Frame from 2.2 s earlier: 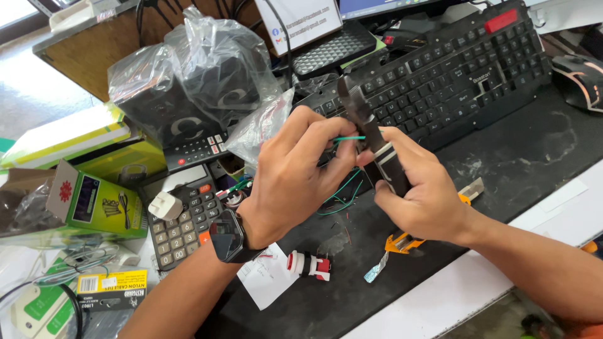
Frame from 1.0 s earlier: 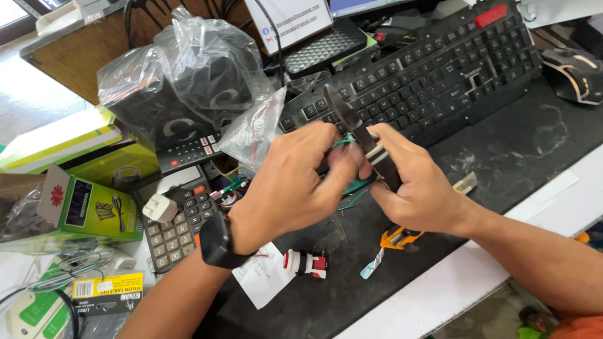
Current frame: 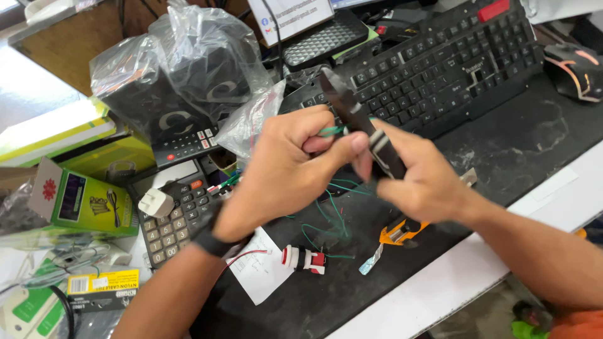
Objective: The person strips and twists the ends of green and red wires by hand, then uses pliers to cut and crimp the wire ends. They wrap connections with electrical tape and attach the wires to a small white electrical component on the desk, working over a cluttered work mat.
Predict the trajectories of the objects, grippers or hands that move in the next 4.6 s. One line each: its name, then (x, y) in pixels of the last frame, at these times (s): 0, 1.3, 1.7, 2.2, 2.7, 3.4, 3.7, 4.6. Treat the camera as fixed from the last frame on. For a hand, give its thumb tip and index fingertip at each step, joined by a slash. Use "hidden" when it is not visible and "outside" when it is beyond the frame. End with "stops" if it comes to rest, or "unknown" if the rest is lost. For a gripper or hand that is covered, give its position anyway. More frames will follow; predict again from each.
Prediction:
black and grey pliers: (366, 130) (407, 79) (391, 108) (412, 83) (362, 117) (360, 124) (358, 130) (365, 139)
thin green wires: (332, 193) (347, 192) (358, 178) (366, 189) (339, 189) (344, 194) (349, 196) (351, 199)
left hand: (363, 138)/(322, 153) (348, 150)/(322, 139) (352, 185)/(347, 117) (366, 156)/(350, 151) (335, 125)/(330, 119) (337, 127)/(328, 122) (343, 129)/(332, 125) (354, 136)/(337, 141)
right hand: (386, 183)/(376, 173) (389, 140)/(388, 126) (366, 160)/(371, 141) (381, 134)/(385, 129) (390, 169)/(364, 150) (385, 179)/(362, 158) (374, 184)/(349, 155) (368, 179)/(365, 172)

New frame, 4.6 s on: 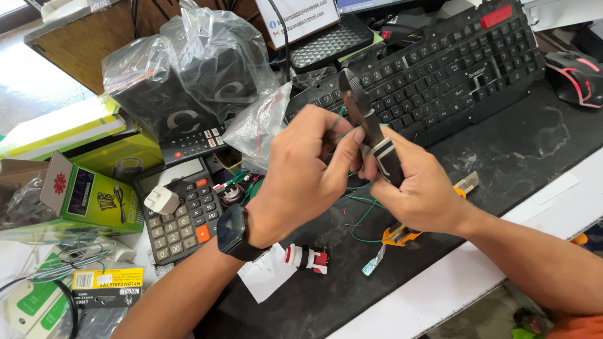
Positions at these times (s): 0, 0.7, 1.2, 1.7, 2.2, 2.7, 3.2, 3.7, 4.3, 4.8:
black and grey pliers: (374, 137) (376, 113) (366, 208) (366, 219) (343, 226) stops
thin green wires: (356, 198) (331, 185) (268, 173) (325, 190) (335, 205) (328, 200) (329, 206) stops
left hand: (360, 135)/(344, 141) (329, 111)/(293, 136) (249, 149)/(252, 177) (326, 188)/(326, 184) (331, 214)/(334, 213) (321, 206)/(324, 210) (330, 213)/(325, 211) (328, 216)/(321, 214) (324, 211)/(326, 212) (329, 214)/(325, 207)
right hand: (372, 179)/(370, 172) (380, 160)/(379, 157) (402, 224)/(390, 206) (393, 236)/(388, 212) (344, 198)/(330, 178) (342, 200)/(339, 190) (340, 203)/(346, 197) (341, 201)/(350, 213) (339, 209)/(337, 201) (339, 208)/(353, 209)

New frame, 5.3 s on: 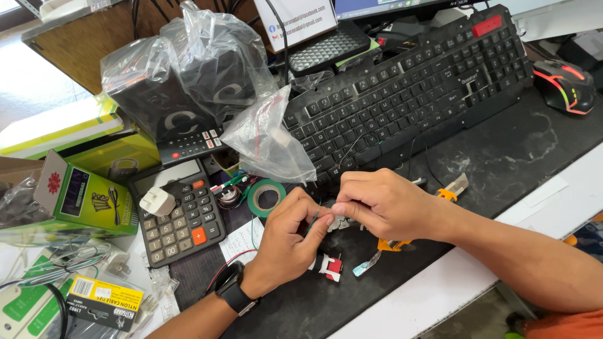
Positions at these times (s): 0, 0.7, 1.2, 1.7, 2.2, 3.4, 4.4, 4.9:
left hand: (331, 218)/(324, 221) (329, 213)/(331, 213) (331, 219)/(322, 222) (322, 211)/(318, 213) (324, 213)/(320, 215) (328, 221)/(325, 220) (330, 219)/(327, 218) (334, 226)/(333, 213)
right hand: (337, 210)/(348, 210) (336, 208)/(347, 207) (335, 212)/(350, 211) (337, 207)/(353, 202) (339, 205)/(334, 198) (345, 217)/(337, 214) (340, 213)/(342, 208) (339, 208)/(361, 208)

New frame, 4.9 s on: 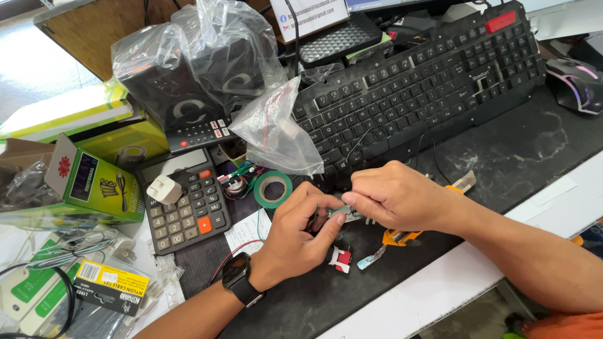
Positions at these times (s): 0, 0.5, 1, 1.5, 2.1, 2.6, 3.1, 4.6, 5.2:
thin green wires: (337, 210) (325, 209) (330, 212) (328, 198) (324, 215) (336, 209) (338, 207) (337, 222) (334, 222)
left hand: (341, 218)/(340, 206) (333, 228)/(333, 181) (338, 234)/(337, 173) (323, 203)/(322, 168) (320, 211)/(309, 203) (337, 213)/(307, 214) (336, 212)/(301, 214) (339, 217)/(307, 214) (335, 211)/(308, 212)
right hand: (347, 201)/(369, 201) (349, 244)/(329, 203) (343, 215)/(326, 199) (345, 208)/(340, 199) (356, 200)/(342, 198) (348, 205)/(344, 198) (348, 204)/(345, 196) (345, 214)/(359, 209) (343, 220)/(360, 208)

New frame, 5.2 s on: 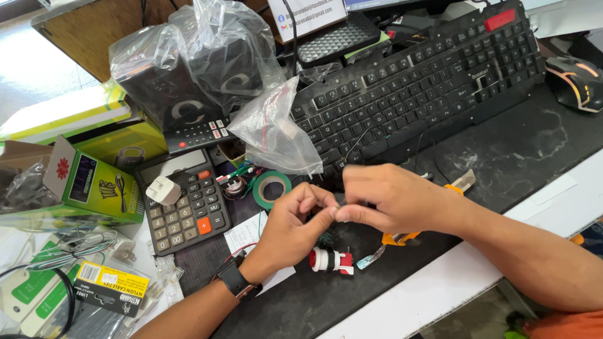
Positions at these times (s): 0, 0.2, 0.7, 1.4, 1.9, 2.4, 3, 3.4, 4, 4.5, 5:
thin green wires: (334, 221) (328, 221) (334, 218) (334, 219) (333, 217) (335, 217) (336, 210) (337, 210) (338, 211) (335, 206) (329, 229)
left hand: (334, 210)/(307, 212) (330, 205)/(306, 206) (335, 212)/(305, 211) (335, 211)/(307, 217) (330, 206)/(305, 213) (332, 209)/(309, 214) (336, 215)/(308, 221) (337, 216)/(308, 222) (337, 218)/(308, 228) (331, 209)/(300, 218) (331, 204)/(306, 209)
right hand: (342, 219)/(360, 207) (345, 213)/(331, 205) (345, 208)/(346, 202) (344, 212)/(357, 205) (346, 211)/(342, 203) (344, 208)/(345, 202) (345, 210)/(349, 204) (344, 212)/(351, 207) (343, 208)/(356, 207) (345, 203)/(343, 196) (350, 179)/(357, 178)

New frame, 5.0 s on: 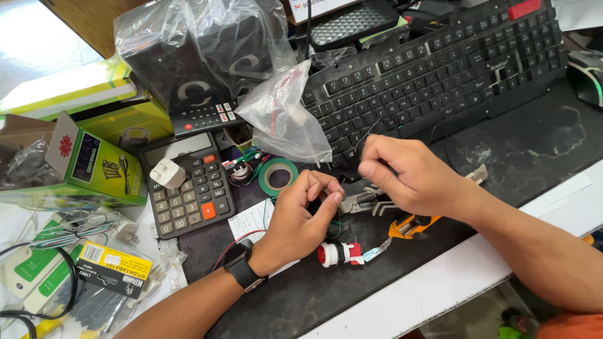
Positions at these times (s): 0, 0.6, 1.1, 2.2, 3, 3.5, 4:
thin green wires: (336, 218) (340, 216) (328, 206) (322, 202) (326, 182) (330, 184) (338, 192)
red and white push button switch: (340, 254) (340, 254) (340, 254) (340, 254) (346, 185) (344, 187) (343, 204)
left hand: (339, 194)/(313, 198) (342, 204)/(324, 196) (344, 209)/(331, 154) (324, 177)/(325, 160) (321, 178)/(324, 170) (334, 185)/(328, 179) (337, 196)/(328, 186)
right hand: (361, 168)/(368, 168) (352, 189)/(361, 188) (342, 206)/(327, 191) (358, 288)/(323, 242) (359, 197)/(342, 167) (348, 198)/(333, 178) (351, 198)/(341, 192)

